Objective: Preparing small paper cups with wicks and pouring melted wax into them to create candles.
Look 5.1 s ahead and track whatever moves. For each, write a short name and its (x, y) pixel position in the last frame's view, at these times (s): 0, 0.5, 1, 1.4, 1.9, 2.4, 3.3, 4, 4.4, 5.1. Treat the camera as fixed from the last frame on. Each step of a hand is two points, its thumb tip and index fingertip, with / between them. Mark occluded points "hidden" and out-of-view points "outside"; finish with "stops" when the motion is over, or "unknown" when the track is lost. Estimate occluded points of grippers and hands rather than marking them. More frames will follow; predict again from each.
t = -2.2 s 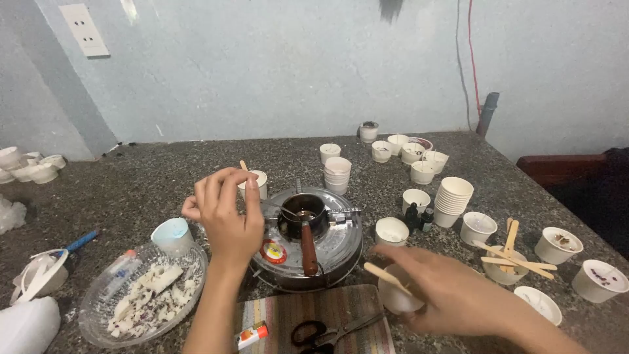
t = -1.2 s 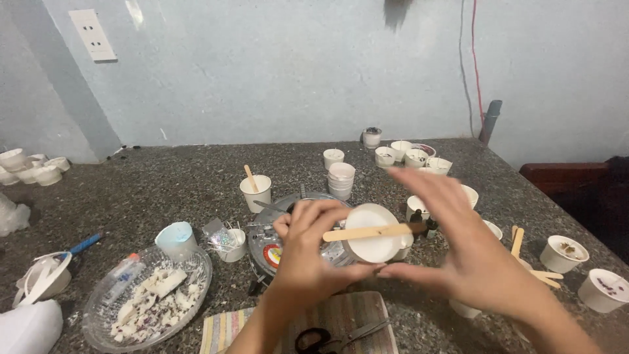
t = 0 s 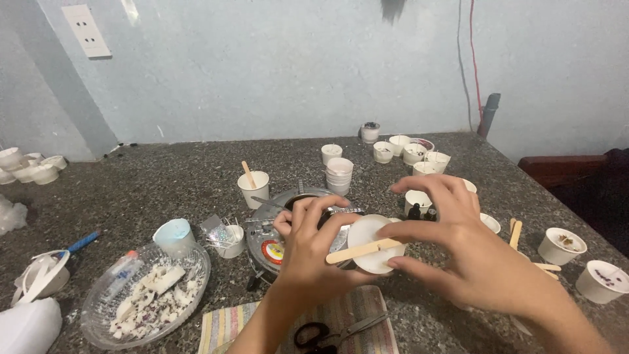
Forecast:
paper cup with plain white candle: (375, 244) (380, 248) (365, 232) (359, 230) (359, 229) (360, 231) (358, 227) stops
wooden wick-holder stick: (365, 250) (374, 236) (487, 225) (502, 249) (500, 261) hidden hidden hidden (528, 261) (528, 261)
paper cup with white wax and wick: (473, 292) (473, 292) (473, 292) (473, 292) (473, 292) (473, 292) (472, 289) (491, 261) outside (612, 242)
left hand: (384, 273)/(362, 223) (387, 284)/(364, 232) (380, 272)/(353, 220) (374, 267)/(351, 219) (375, 266)/(350, 219) (375, 266)/(351, 218) (374, 263)/(350, 215) (375, 261)/(349, 214) stops
right hand: (390, 266)/(373, 242) (396, 247)/(378, 229) (507, 234)/(499, 226) (516, 262)/(515, 259) (505, 264)/(499, 262) (463, 298)/(449, 269) (470, 278)/(466, 279) (496, 277)/(475, 235) (613, 225)/(615, 206) (610, 232)/(605, 186)

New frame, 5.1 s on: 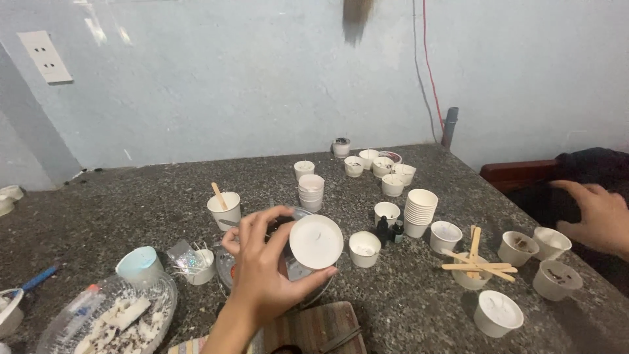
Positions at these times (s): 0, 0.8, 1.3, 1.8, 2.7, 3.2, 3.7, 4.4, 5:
paper cup with plain white candle: (316, 242) (316, 237) (317, 238) (311, 234) (312, 236) (306, 234) (304, 233) (313, 238) (403, 338)
paper cup with pale candle and wick: (497, 314) (568, 289) (597, 278) stops
paper cup with glitter-topped candle: (444, 237) (444, 237) (444, 237) (444, 237) (594, 250) outside outside outside (465, 285)
left hand: (334, 275)/(307, 229) (334, 270)/(307, 229) (334, 269)/(306, 227) (329, 265)/(302, 222) (329, 269)/(303, 223) (326, 264)/(296, 222) (323, 263)/(295, 221) (332, 272)/(306, 224) outside/(383, 324)

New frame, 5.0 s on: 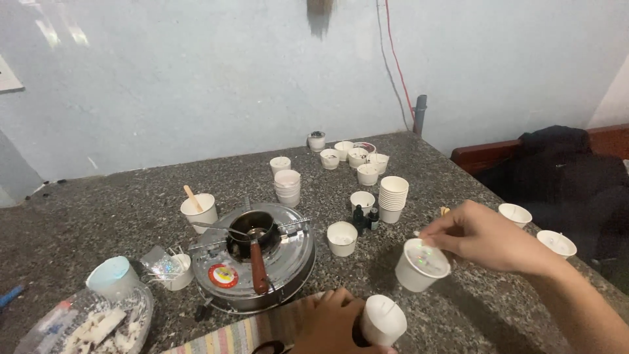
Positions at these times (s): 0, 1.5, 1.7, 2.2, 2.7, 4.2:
paper cup with glitter-topped candle: (422, 265) (358, 275) stops
left hand: (388, 353)/(363, 310) (369, 301)/(352, 274) (369, 302)/(352, 272) (370, 301)/(350, 274) (371, 302)/(354, 274) (367, 303)/(351, 269)
right hand: (422, 242)/(415, 255) (361, 247)/(353, 259) (362, 246)/(354, 259) (363, 247)/(358, 261) (364, 246)/(353, 259) (373, 247)/(355, 246)

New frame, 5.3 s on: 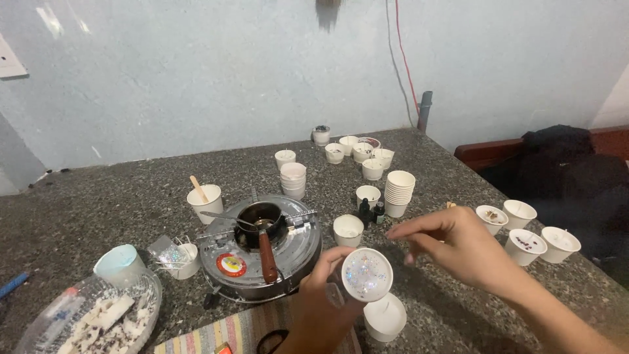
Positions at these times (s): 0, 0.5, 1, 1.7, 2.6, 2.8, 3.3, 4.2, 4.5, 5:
paper cup with glitter-topped candle: (366, 274) (359, 276) (350, 270) (350, 265) stops
left hand: (372, 291)/(356, 252) (369, 281)/(350, 252) (359, 281)/(333, 255) (341, 290)/(331, 254) (345, 287)/(331, 252) (345, 286)/(331, 253) (347, 287)/(332, 253) (350, 288)/(332, 254) (353, 280)/(329, 252) (351, 285)/(328, 251)
right hand: (410, 237)/(388, 238) (401, 251)/(390, 248) (360, 298)/(365, 285) (367, 289)/(369, 280) (367, 289)/(367, 276) (366, 289)/(367, 277) (367, 290)/(367, 279) (364, 293)/(373, 282) (368, 294)/(380, 278) (405, 274)/(392, 260)

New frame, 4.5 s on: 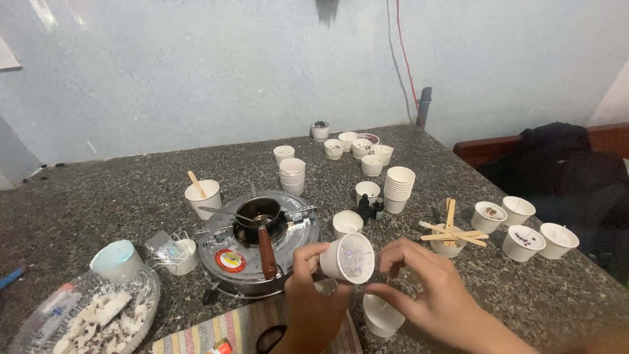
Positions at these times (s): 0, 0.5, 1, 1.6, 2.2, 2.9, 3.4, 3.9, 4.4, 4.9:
paper cup with plain white candle: (383, 313) (383, 313) (383, 313) (383, 313) (383, 313) (383, 313) (383, 313) (383, 313) (383, 313) (379, 258)
paper cup with glitter-topped candle: (350, 259) (348, 259) (347, 259) (348, 260) (365, 270) (541, 279) (562, 272) stops
left hand: (353, 276)/(329, 248) (351, 282)/(328, 248) (350, 283)/(327, 249) (352, 279)/(330, 249) (364, 291)/(345, 257) (366, 274)/(352, 250) (364, 273)/(356, 256) (363, 272)/(355, 253) (350, 261)/(354, 249) (350, 261)/(351, 249)
right hand: (369, 291)/(381, 275) (405, 271)/(393, 257) (399, 266)/(395, 257) (389, 281)/(390, 258) (362, 309)/(363, 232) (511, 281)/(527, 267) (539, 277)/(567, 261) (541, 284)/(592, 238) (391, 343)/(389, 262) (359, 283)/(373, 223)

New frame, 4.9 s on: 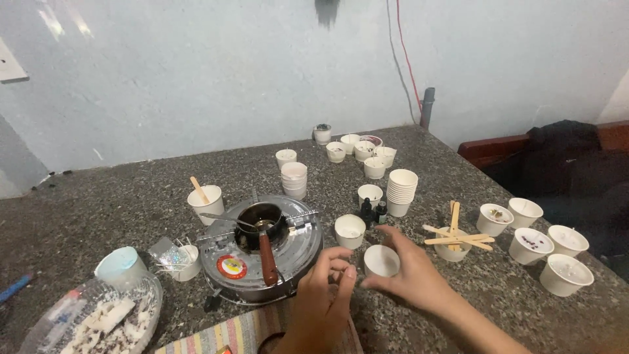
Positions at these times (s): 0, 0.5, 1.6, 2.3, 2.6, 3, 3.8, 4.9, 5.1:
metal spoon: (228, 218) (228, 218) (229, 215) (245, 209) (236, 204) (236, 205) (243, 215) (243, 212) (255, 213)
left hand: (350, 267)/(352, 254) (350, 264)/(351, 252) (214, 200)/(207, 193) (232, 195)/(248, 203) (220, 195)/(236, 201) (221, 195)/(235, 204) (233, 199)/(249, 213) (237, 204)/(245, 202) (241, 203)/(253, 201)
right hand: (361, 288)/(375, 227) (360, 291)/(373, 227) (275, 257)/(288, 264) (298, 251)/(303, 259) (300, 251)/(306, 259) (303, 251)/(304, 256) (301, 252)/(310, 261) (299, 254)/(306, 265) (298, 252)/(307, 265)

